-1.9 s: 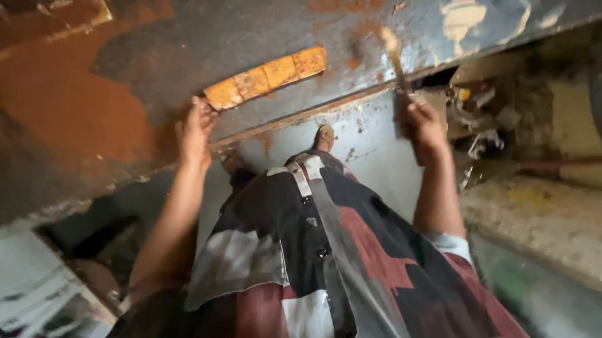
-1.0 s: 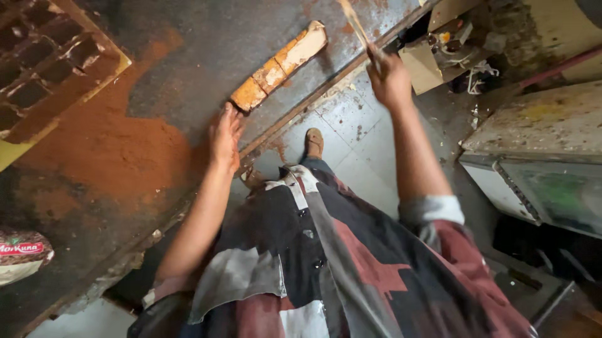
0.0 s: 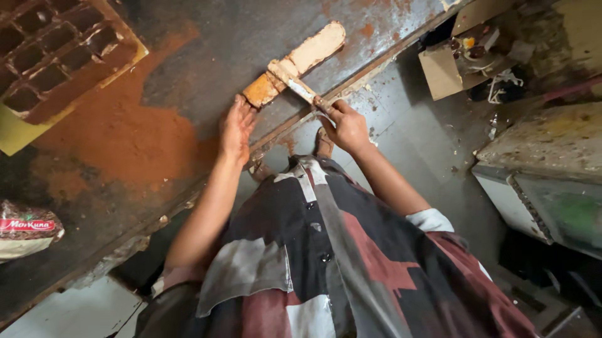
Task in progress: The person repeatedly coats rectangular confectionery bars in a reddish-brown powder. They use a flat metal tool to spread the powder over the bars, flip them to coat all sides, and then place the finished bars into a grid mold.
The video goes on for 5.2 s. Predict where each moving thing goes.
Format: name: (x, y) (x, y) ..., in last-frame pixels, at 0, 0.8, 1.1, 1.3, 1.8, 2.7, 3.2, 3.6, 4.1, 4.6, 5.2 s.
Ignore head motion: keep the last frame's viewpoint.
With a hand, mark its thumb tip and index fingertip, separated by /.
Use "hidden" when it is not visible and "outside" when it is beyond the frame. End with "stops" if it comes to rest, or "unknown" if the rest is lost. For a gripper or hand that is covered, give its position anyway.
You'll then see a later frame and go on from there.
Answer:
flat metal spatula: (303, 91) (271, 113) (379, 46) (460, 14) outside (257, 121) (258, 119) (280, 103) (316, 76) (322, 69) (305, 87)
left hand: (237, 100)/(244, 98) (223, 101)/(234, 96) (213, 102)/(225, 99) (214, 103)/(225, 101) (197, 120)/(205, 118) (206, 113)/(227, 104) (213, 108)/(236, 103) (209, 111)/(233, 106) (202, 110)/(222, 106) (198, 111)/(218, 109) (200, 116)/(219, 111)
right hand: (327, 116)/(322, 99) (302, 135)/(296, 122) (377, 83)/(385, 66) (447, 46)/(458, 32) (458, 24)/(459, 14) (291, 141)/(283, 125) (284, 144)/(282, 132) (302, 130)/(296, 118) (324, 105)/(325, 91) (334, 101)/(332, 87) (335, 111)/(334, 102)

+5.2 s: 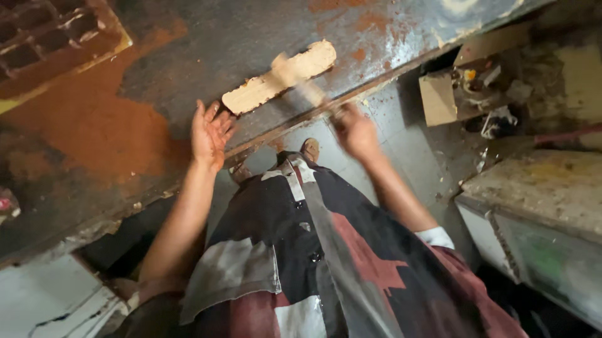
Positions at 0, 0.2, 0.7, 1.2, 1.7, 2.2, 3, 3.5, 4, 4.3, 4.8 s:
flat metal spatula: (311, 92) (350, 40) (304, 44) (285, 109) (248, 118) (284, 103) outside stops
left hand: (198, 105)/(218, 104) (200, 107)/(218, 104) (211, 105)/(226, 99) (210, 103)/(229, 96) (211, 100)/(227, 93) (208, 94)/(226, 89) (80, 103)/(51, 113) (76, 127)/(68, 106) (76, 109)/(63, 84) (74, 114)/(64, 89) (70, 114)/(73, 90)
right hand: (337, 121)/(337, 111) (382, 52)/(373, 48) (343, 29)/(350, 24) (321, 130)/(322, 127) (291, 135)/(287, 123) (318, 127)/(315, 119) (184, 102)/(171, 83) (121, 97)/(93, 74) (237, 33)/(227, 32) (283, 39)/(288, 20) (203, 93)/(204, 63)

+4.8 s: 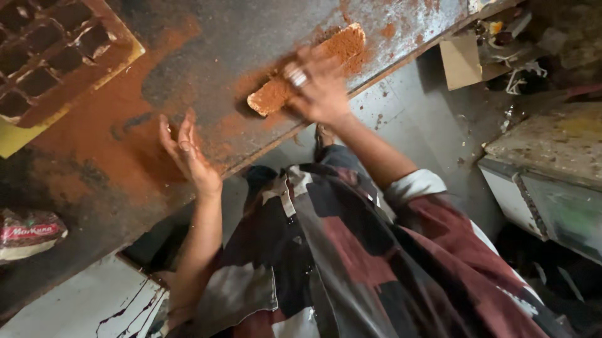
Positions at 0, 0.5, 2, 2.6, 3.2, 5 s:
rectangular cake bar: (307, 70) (307, 70) (302, 81) (284, 64) (269, 39) (279, 73)
left hand: (183, 146)/(172, 117) (191, 144)/(172, 117) (253, 95)/(241, 100) (244, 105)/(228, 97) (225, 66)/(210, 72) (383, 46)/(362, 17)
right hand: (289, 99)/(290, 67) (266, 135)/(257, 104) (349, 35)/(366, 12) (332, 48)/(348, 4) outside (546, 16)/outside

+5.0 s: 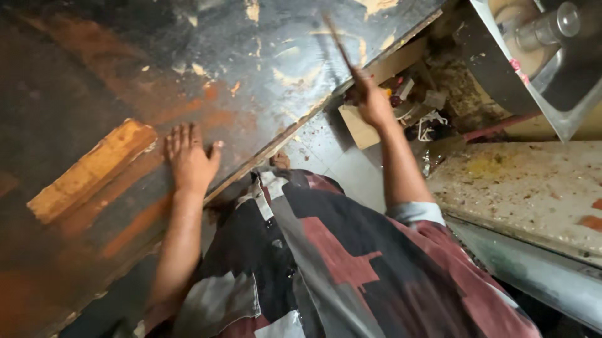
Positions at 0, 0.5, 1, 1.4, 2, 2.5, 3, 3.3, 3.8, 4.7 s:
flat metal spatula: (346, 58) (297, 117) (289, 93) (256, 61) (229, 31) (226, 64) (385, 67) (309, 93) (334, 89) (163, 134)
left hand: (218, 143)/(192, 123) (235, 147)/(207, 132) (225, 145)/(203, 134) (219, 150)/(200, 136) (224, 161)/(202, 137) (224, 164)/(202, 143) (217, 161)/(197, 143) (220, 159)/(202, 140) (200, 156)/(177, 135) (53, 212)/(39, 206)
right hand: (357, 99)/(358, 66) (336, 152)/(323, 138) (322, 114)/(320, 115) (286, 96)/(282, 88) (267, 60)/(266, 53) (267, 76)/(264, 63) (411, 88)/(407, 74) (338, 116)/(336, 109) (364, 119)/(359, 111) (212, 161)/(213, 153)

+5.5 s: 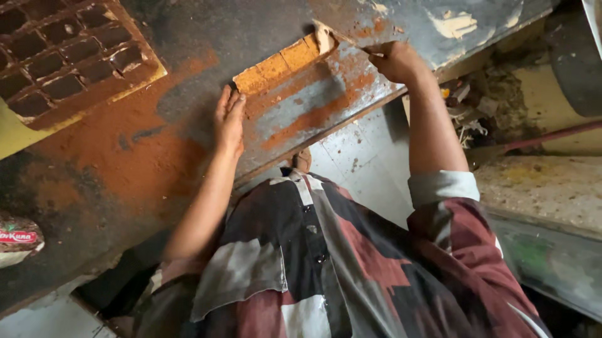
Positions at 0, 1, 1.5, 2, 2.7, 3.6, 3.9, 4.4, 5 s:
flat metal spatula: (353, 43) (344, 68) (288, 115) (289, 131) (275, 133) (346, 85) (362, 78) (368, 47) (418, 44)
left hand: (241, 98)/(229, 87) (243, 97)/(236, 89) (223, 108)/(236, 98) (194, 129)/(227, 114) (186, 125)/(225, 108) (188, 119)/(227, 104) (195, 116)/(231, 104) (184, 141)/(176, 124) (153, 176)/(131, 160)
right hand: (372, 57)/(368, 46) (359, 92)/(358, 83) (315, 135)/(308, 123) (313, 155)/(308, 138) (297, 155)/(293, 141) (353, 115)/(355, 103) (372, 105)/(373, 91) (381, 75)/(379, 68) (195, 188)/(178, 153)

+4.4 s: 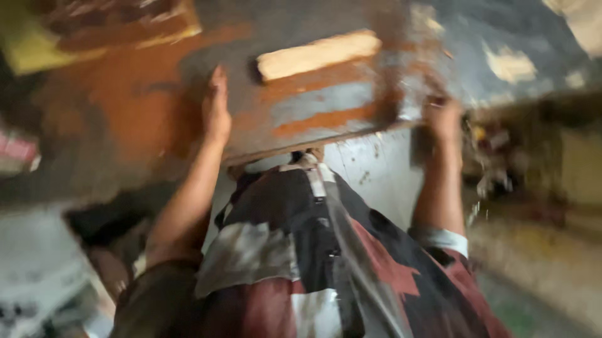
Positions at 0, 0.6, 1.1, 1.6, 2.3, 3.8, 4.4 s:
rectangular cake bar: (318, 55) (318, 55) (318, 55) (318, 55) (318, 55) (342, 77) (337, 70)
flat metal spatula: (428, 66) (479, 82) stops
left hand: (218, 82)/(219, 66) (178, 101)/(168, 80) (141, 133)/(135, 114) (191, 100)/(169, 82) (184, 97)/(162, 78) (293, 96)/(277, 71) (301, 89)/(303, 66)
right hand: (430, 100)/(431, 92) (212, 130)/(209, 92) (213, 88)/(205, 76) (389, 27)/(371, 21) (337, 67)/(355, 37) (376, 82)/(405, 48) (369, 74)/(360, 55)

